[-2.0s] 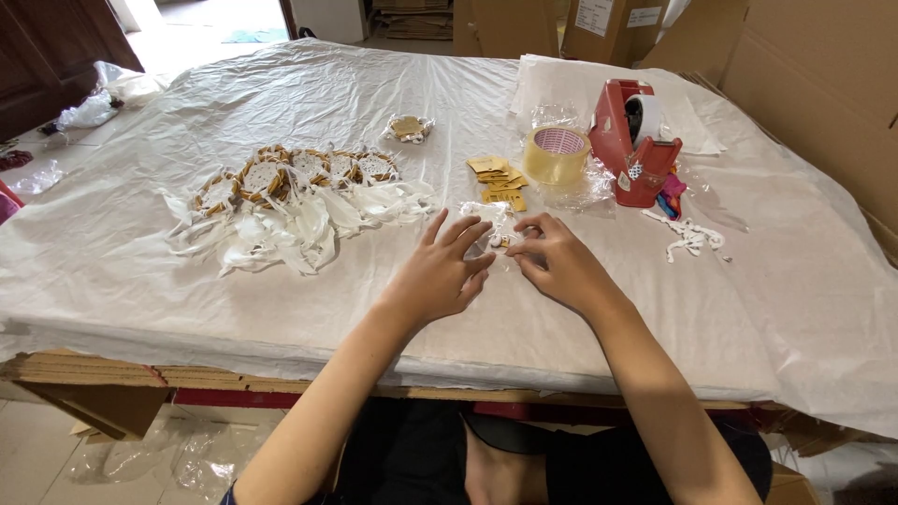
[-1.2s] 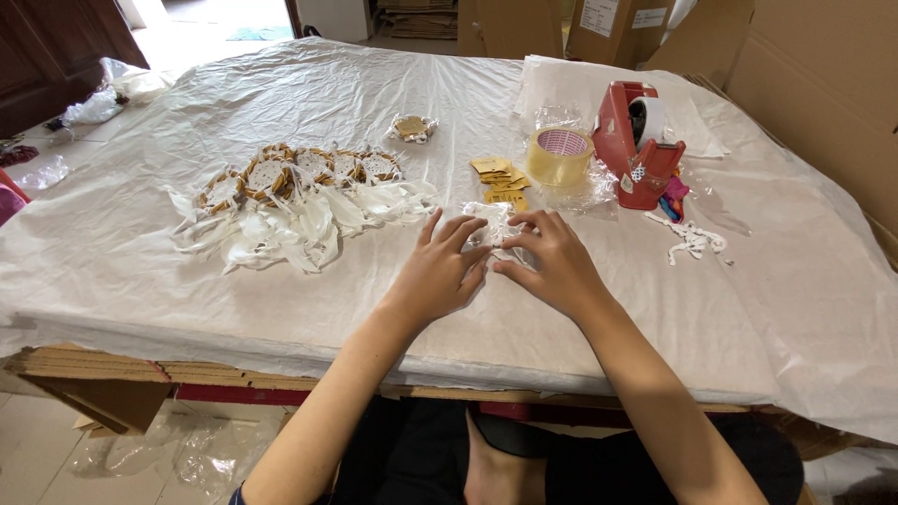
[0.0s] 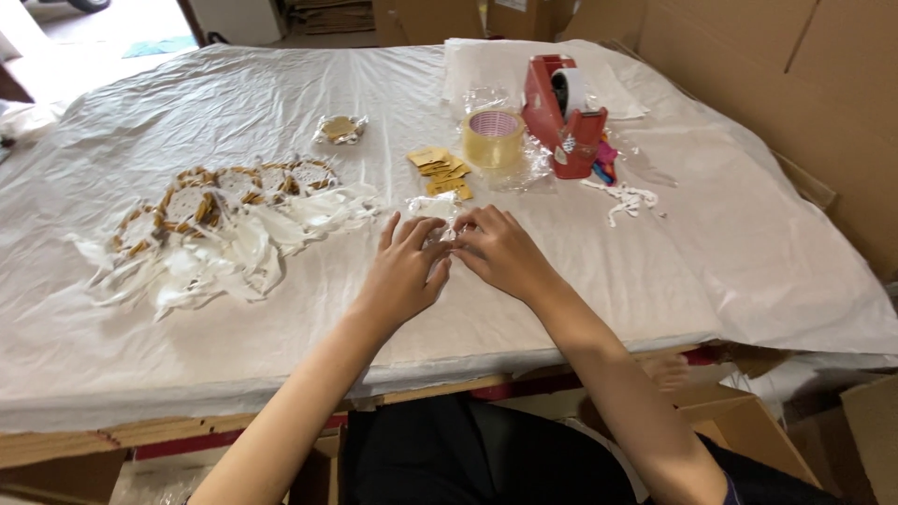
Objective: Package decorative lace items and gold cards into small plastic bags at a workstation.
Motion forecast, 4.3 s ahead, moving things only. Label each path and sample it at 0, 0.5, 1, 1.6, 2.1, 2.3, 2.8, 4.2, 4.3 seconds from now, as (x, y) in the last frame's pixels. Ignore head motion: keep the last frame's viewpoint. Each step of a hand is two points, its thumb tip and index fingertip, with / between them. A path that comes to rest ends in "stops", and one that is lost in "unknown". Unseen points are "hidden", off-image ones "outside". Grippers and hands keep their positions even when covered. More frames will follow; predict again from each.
right hand: (458, 251)/(458, 247) (468, 250)/(467, 249) (470, 247)/(467, 248) (479, 242)/(470, 248) (482, 236)/(469, 226) (485, 239)/(476, 231) (493, 248)/(470, 245) (478, 249)/(457, 232) (473, 251)/(459, 230)

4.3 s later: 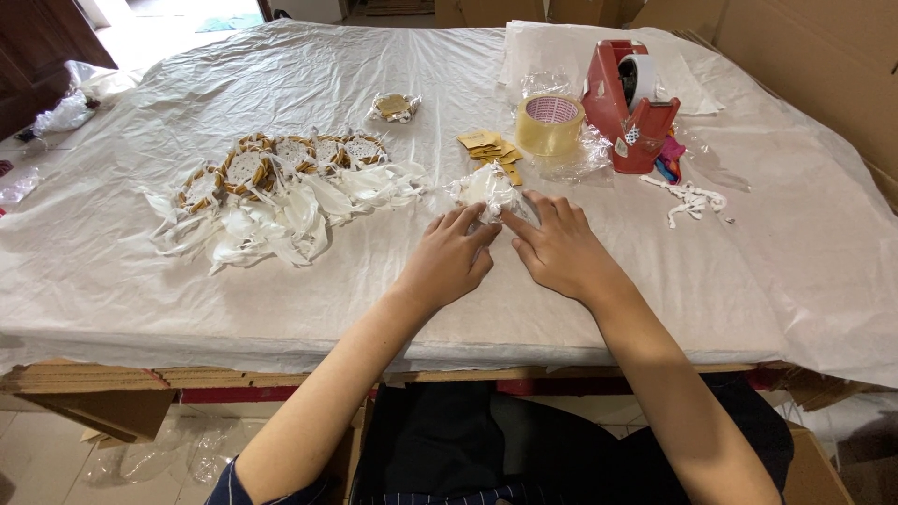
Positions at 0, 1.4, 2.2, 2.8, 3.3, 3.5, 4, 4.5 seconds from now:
right hand: (514, 239)/(502, 217) (516, 239)/(507, 226) (529, 239)/(509, 228) (527, 237)/(507, 223) (527, 240)/(519, 231) (515, 253)/(519, 229) (518, 234)/(517, 235) (512, 241)/(517, 243)

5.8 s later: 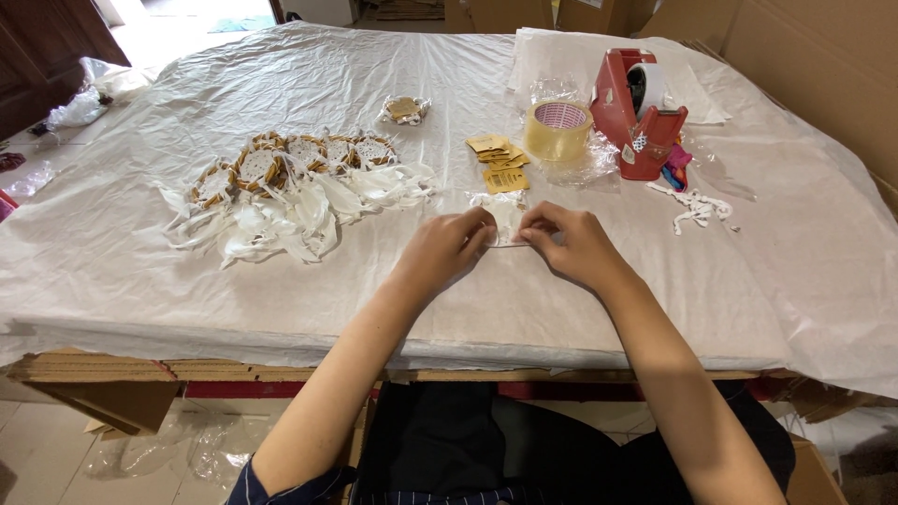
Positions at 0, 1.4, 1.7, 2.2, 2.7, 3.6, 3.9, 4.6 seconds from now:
small clear bag with white lace ornament and gold card: (500, 220) (500, 221) (499, 221) (497, 220) (497, 220) (501, 219) (507, 197) (509, 189)
left hand: (488, 231)/(492, 228) (482, 229)/(480, 226) (478, 228)/(479, 226) (483, 229)/(472, 220) (480, 230)/(458, 219) (474, 230)/(469, 219) (477, 210)/(470, 191) (473, 198)/(467, 181)
right hand: (520, 232)/(518, 226) (521, 225)/(523, 222) (522, 227)/(525, 222) (518, 228)/(531, 215) (516, 229)/(536, 223) (528, 233)/(530, 209) (534, 213)/(542, 182) (536, 207)/(547, 185)

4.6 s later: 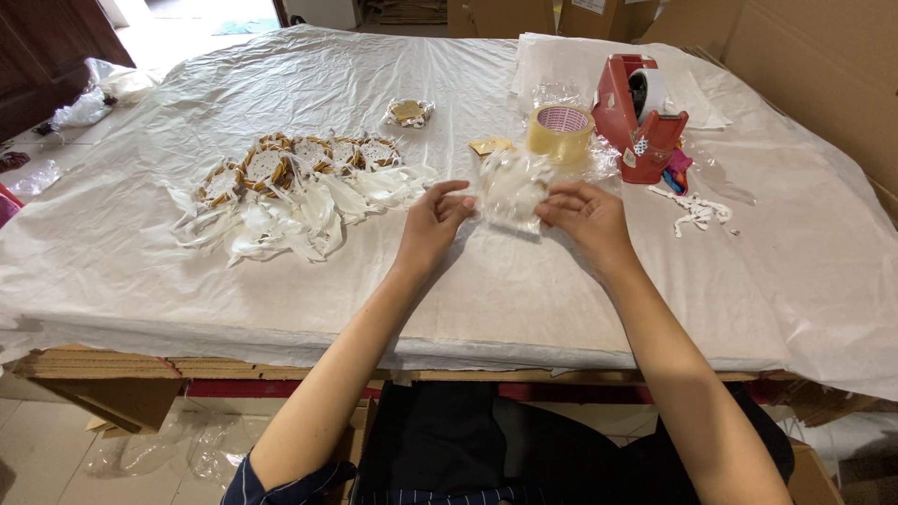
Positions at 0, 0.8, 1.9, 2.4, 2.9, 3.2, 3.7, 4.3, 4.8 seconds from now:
small clear bag with white lace ornament and gold card: (511, 192) (496, 221) (500, 204) (503, 217) (515, 225) (506, 237) (507, 232) (500, 235) (490, 222)
left hand: (474, 201)/(469, 184) (489, 203)/(482, 183) (490, 219)/(463, 222) (494, 222)/(476, 224) (509, 237)/(489, 219) (498, 219)/(474, 235) (500, 222)/(490, 225) (476, 192)/(483, 194) (463, 180)/(469, 182)
right hand: (537, 210)/(548, 189) (526, 229)/(526, 193) (536, 215)/(538, 203) (525, 225)/(531, 209) (534, 213)/(544, 194) (525, 225)/(534, 203) (527, 222)/(532, 199) (532, 199)/(528, 205) (510, 225)/(515, 210)

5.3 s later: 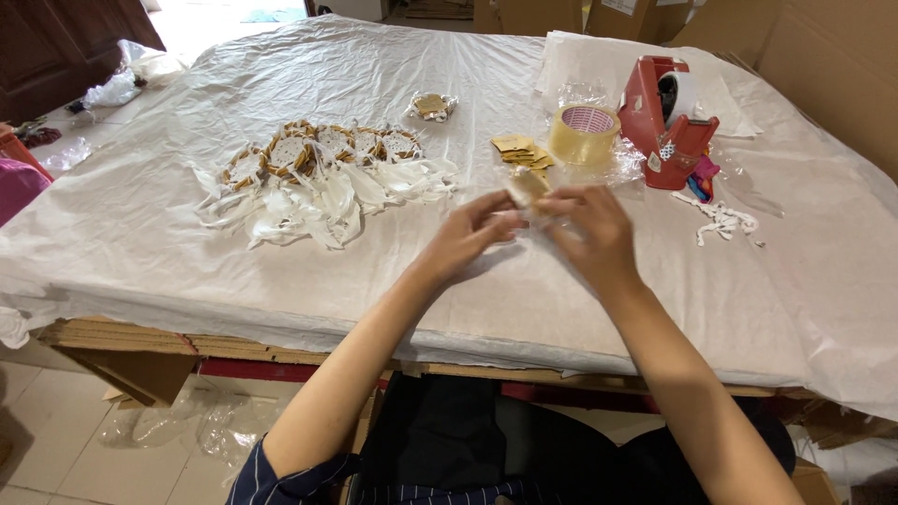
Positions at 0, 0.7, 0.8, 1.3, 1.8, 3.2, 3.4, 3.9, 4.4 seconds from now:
small clear bag with white lace ornament and gold card: (529, 196) (523, 216) (535, 200) (537, 213) (534, 210) (614, 87) (468, 97) stops
left hand: (521, 219)/(519, 193) (506, 202)/(502, 174) (519, 218)/(502, 174) (515, 221)/(506, 198) (516, 235)/(499, 200) (708, 363)/(693, 340) (699, 383)/(699, 353) (737, 307)/(725, 312) (758, 434)/(812, 427)
right hand: (537, 221)/(539, 204) (546, 219)/(552, 199) (562, 209)/(569, 192) (534, 238)/(544, 205) (537, 242)/(551, 210) (625, 164)/(612, 123) (627, 148)/(616, 113) (576, 177)/(572, 166) (603, 181)/(600, 171)

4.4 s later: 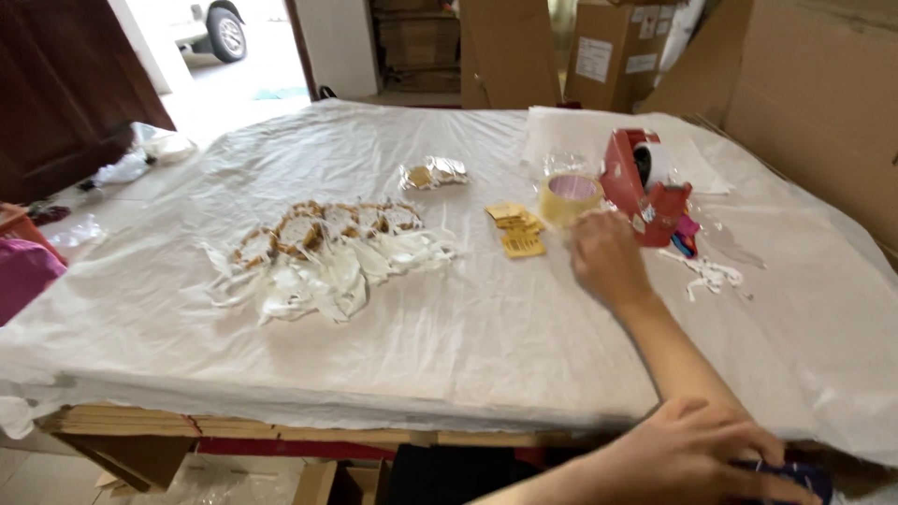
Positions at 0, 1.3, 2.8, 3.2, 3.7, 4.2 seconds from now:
white lace dreamcatcher with gold ring and feathers: (254, 248) (254, 248) (247, 215) (509, 222) (517, 249) (511, 240)
left hand: (748, 502)/(799, 492) (415, 254)/(420, 240) (248, 202)/(248, 190) (508, 239)/(519, 235) (514, 259)/(501, 209) (506, 250)/(486, 223)
right hand: (572, 238)/(568, 228) (589, 244)/(588, 231) (595, 239)/(593, 232) (550, 225)/(535, 224) (528, 255)/(536, 220) (531, 239)/(543, 214)

